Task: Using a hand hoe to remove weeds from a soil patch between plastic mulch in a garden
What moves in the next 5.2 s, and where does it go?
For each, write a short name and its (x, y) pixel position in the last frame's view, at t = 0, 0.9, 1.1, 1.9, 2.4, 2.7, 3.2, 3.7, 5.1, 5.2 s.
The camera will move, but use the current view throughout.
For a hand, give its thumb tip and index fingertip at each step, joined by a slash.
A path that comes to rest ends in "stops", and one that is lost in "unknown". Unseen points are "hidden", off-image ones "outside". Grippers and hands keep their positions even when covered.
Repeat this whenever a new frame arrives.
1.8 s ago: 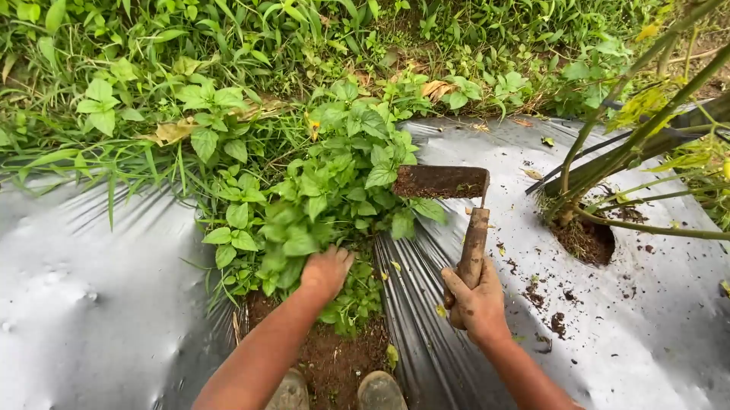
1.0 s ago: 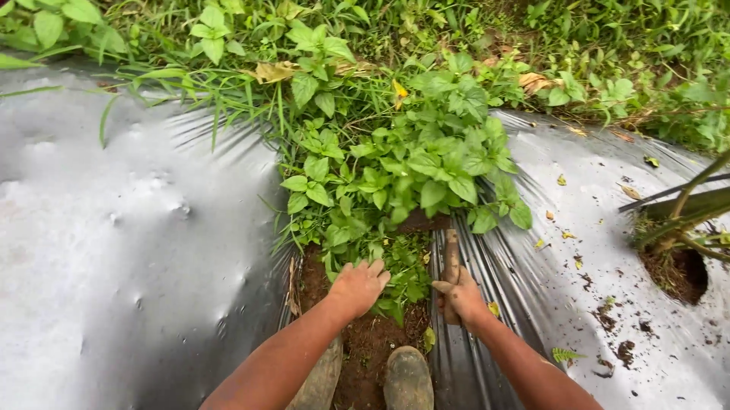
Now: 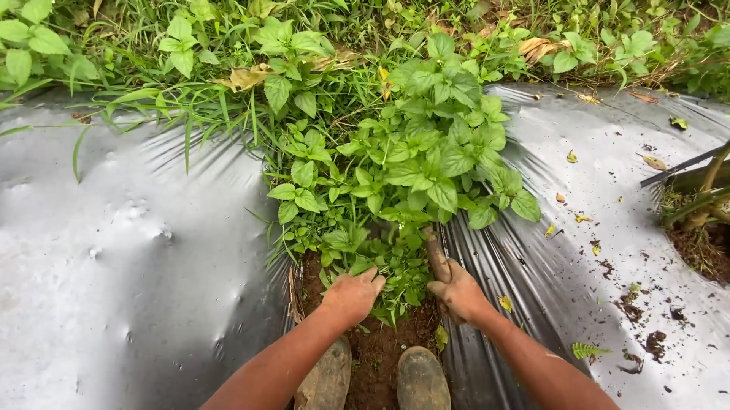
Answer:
hand hoe with wooden handle: (431, 239) (445, 237) (439, 254) (439, 243) (436, 261) (442, 248) (440, 269) (442, 303) (431, 328) (449, 297)
bunch of leafy green weeds: (380, 271) (380, 271) (383, 276) (382, 272) (383, 281) (381, 279) (379, 288) (384, 296) (343, 315) (336, 296)
left hand: (365, 290)/(375, 287) (351, 291)/(371, 292) (352, 296)/(373, 294) (356, 297)/(371, 299) (357, 300)/(369, 303) (366, 303)/(373, 305) (359, 306)/(369, 309) (360, 306)/(367, 309) (309, 298)/(317, 296) (303, 280)/(309, 277)
right hand: (431, 288)/(440, 283) (429, 280)/(437, 276) (433, 298)/(435, 284) (429, 289)/(434, 286) (429, 315)/(434, 294) (428, 299)/(435, 288) (429, 318)/(433, 312) (430, 348)/(436, 344) (431, 382)/(433, 368) (437, 351)/(441, 335)

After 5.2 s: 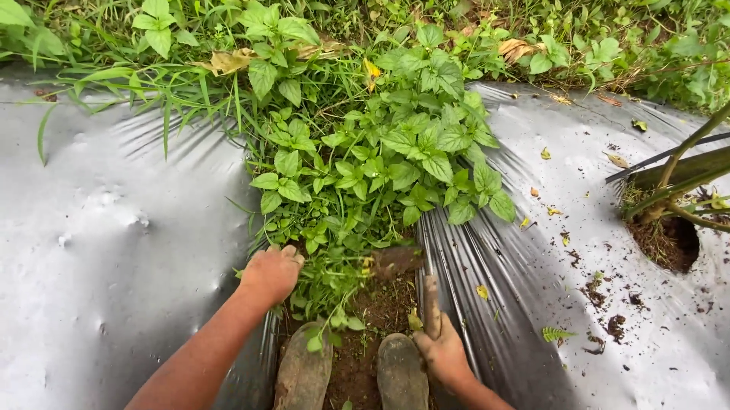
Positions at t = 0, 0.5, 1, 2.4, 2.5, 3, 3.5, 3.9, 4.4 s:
hand hoe with wooden handle: (430, 285) (427, 271) (423, 249) (418, 296) (426, 281) (417, 294) (428, 280) (432, 268) (393, 296)
bunch of leafy green weeds: (319, 285) (292, 280) (296, 302) (288, 316) stops
left hand: (286, 268)/(292, 265) (325, 305)/(353, 283) (329, 332)/(340, 333) (328, 348)/(338, 348) (327, 349)/(337, 349) (327, 352)/(335, 352) (324, 353)/(338, 351) stops
right hand: (417, 337)/(421, 322) (414, 316)/(421, 304) (409, 292)/(413, 285) (419, 351)/(412, 321) (414, 329)/(418, 325) (414, 344)/(416, 332) (412, 331)/(415, 314) (410, 314)/(416, 304) (397, 351)/(400, 331)

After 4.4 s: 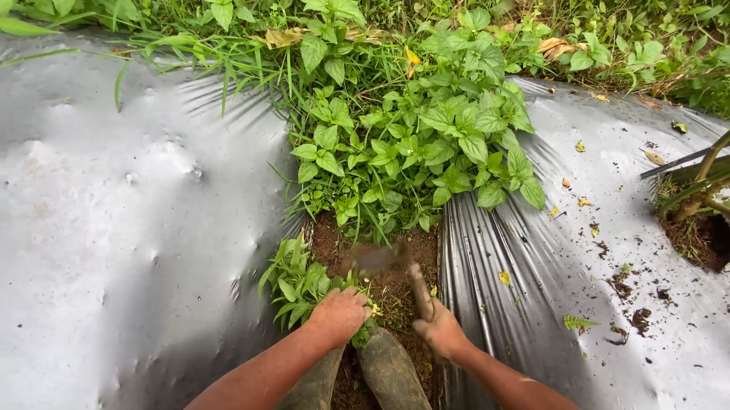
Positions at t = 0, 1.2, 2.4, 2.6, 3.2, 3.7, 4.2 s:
hand hoe with wooden handle: (415, 274) (453, 280) (440, 242) stops
bunch of leafy green weeds: (310, 286) (308, 286) (308, 286) (307, 286) (307, 286) (362, 275) (330, 288)
left hand: (344, 324)/(360, 319) (346, 321)/(356, 318) (344, 318)/(361, 312) (346, 315)/(363, 310) (348, 317)/(362, 311) (377, 260)/(373, 237) (347, 261)/(319, 218)
right hand: (416, 326)/(419, 309) (434, 326)/(440, 317) (408, 286)/(405, 264) (420, 359)/(408, 323) (418, 298)/(371, 279) (383, 245)/(390, 238) (362, 285)/(368, 256)

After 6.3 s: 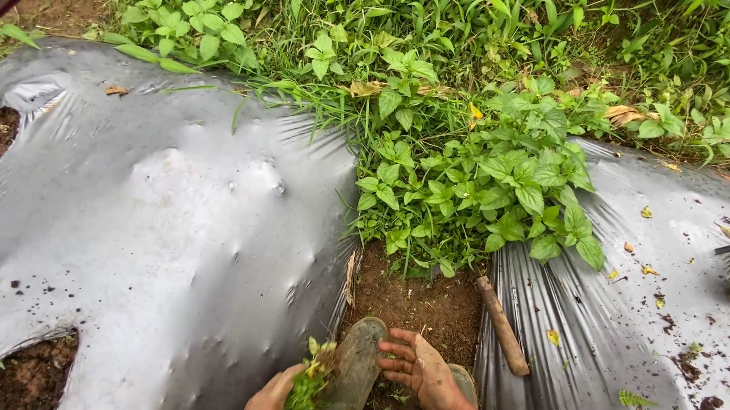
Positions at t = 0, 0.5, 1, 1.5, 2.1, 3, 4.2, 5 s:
hand hoe with wooden handle: (487, 290) (487, 290) (487, 290) (484, 295) (491, 319) (476, 287) (476, 286) (459, 296)
right hand: (420, 334)/(393, 333) (402, 346)/(391, 348) (457, 312)/(472, 294) (482, 332)/(499, 293) (464, 330)/(472, 339) (451, 300)/(457, 303) (454, 295)/(460, 296) (440, 322)/(445, 316)

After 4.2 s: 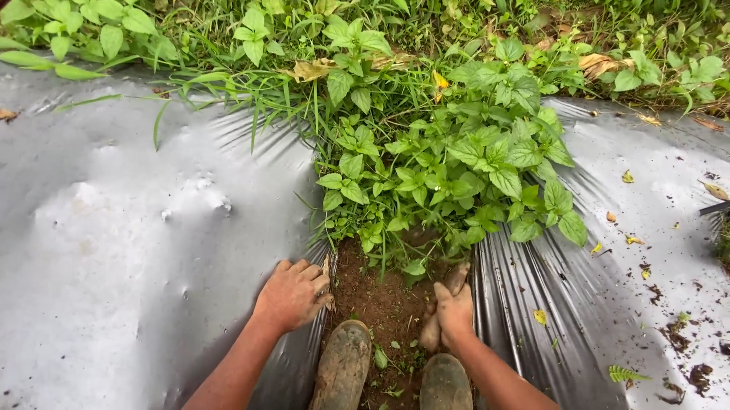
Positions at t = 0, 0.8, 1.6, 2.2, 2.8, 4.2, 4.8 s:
hand hoe with wooden handle: (459, 274) (442, 287) (443, 261) (434, 248) (450, 228) (438, 194) (435, 201)
clump of thin grassy weeds: hidden hidden hidden hidden (383, 229) (367, 219) (363, 215)
left hand: (332, 298)/(323, 284) (331, 296)/(326, 279) (332, 297)/(326, 280) (332, 297)/(324, 282) (333, 296)/(326, 283) (347, 220)/(342, 210) (345, 221)/(343, 221)
right hand: (437, 286)/(443, 286) (426, 316)/(430, 308) (427, 286)/(431, 284) (415, 275)/(420, 269) (430, 239)/(432, 235) (417, 224)/(428, 221) (418, 216)/(442, 217)

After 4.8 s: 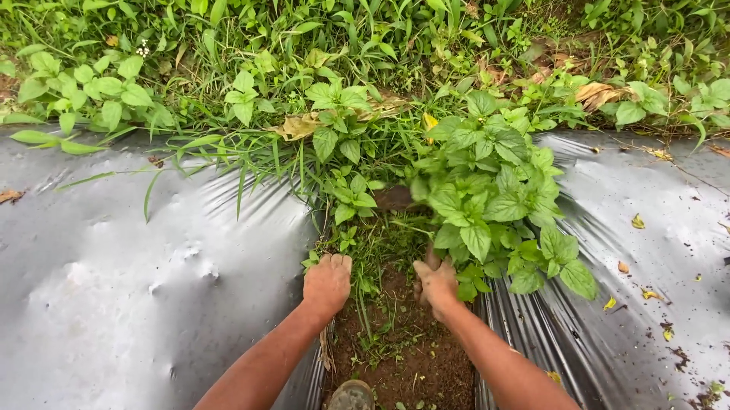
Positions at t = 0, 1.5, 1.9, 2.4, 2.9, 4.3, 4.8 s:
hand hoe with wooden handle: (433, 248) (445, 259) (432, 259) (428, 269) (424, 306) (446, 279) (438, 267)
clump of thin grassy weeds: (363, 262) (363, 293) (360, 298) (360, 303) (384, 318) (383, 326) (379, 330)
left hand: (343, 271)/(341, 271) (342, 336)/(344, 335) (339, 340)/(344, 337) (338, 343)/(343, 341) (358, 359)/(384, 319) (348, 357)/(354, 353) (344, 377)/(355, 355)
right hand: (416, 265)/(444, 262) (421, 283)/(438, 266) (416, 294)/(426, 279) (426, 307)/(428, 294) (427, 361)/(431, 354) (430, 324)/(434, 317) (415, 315)/(423, 305)

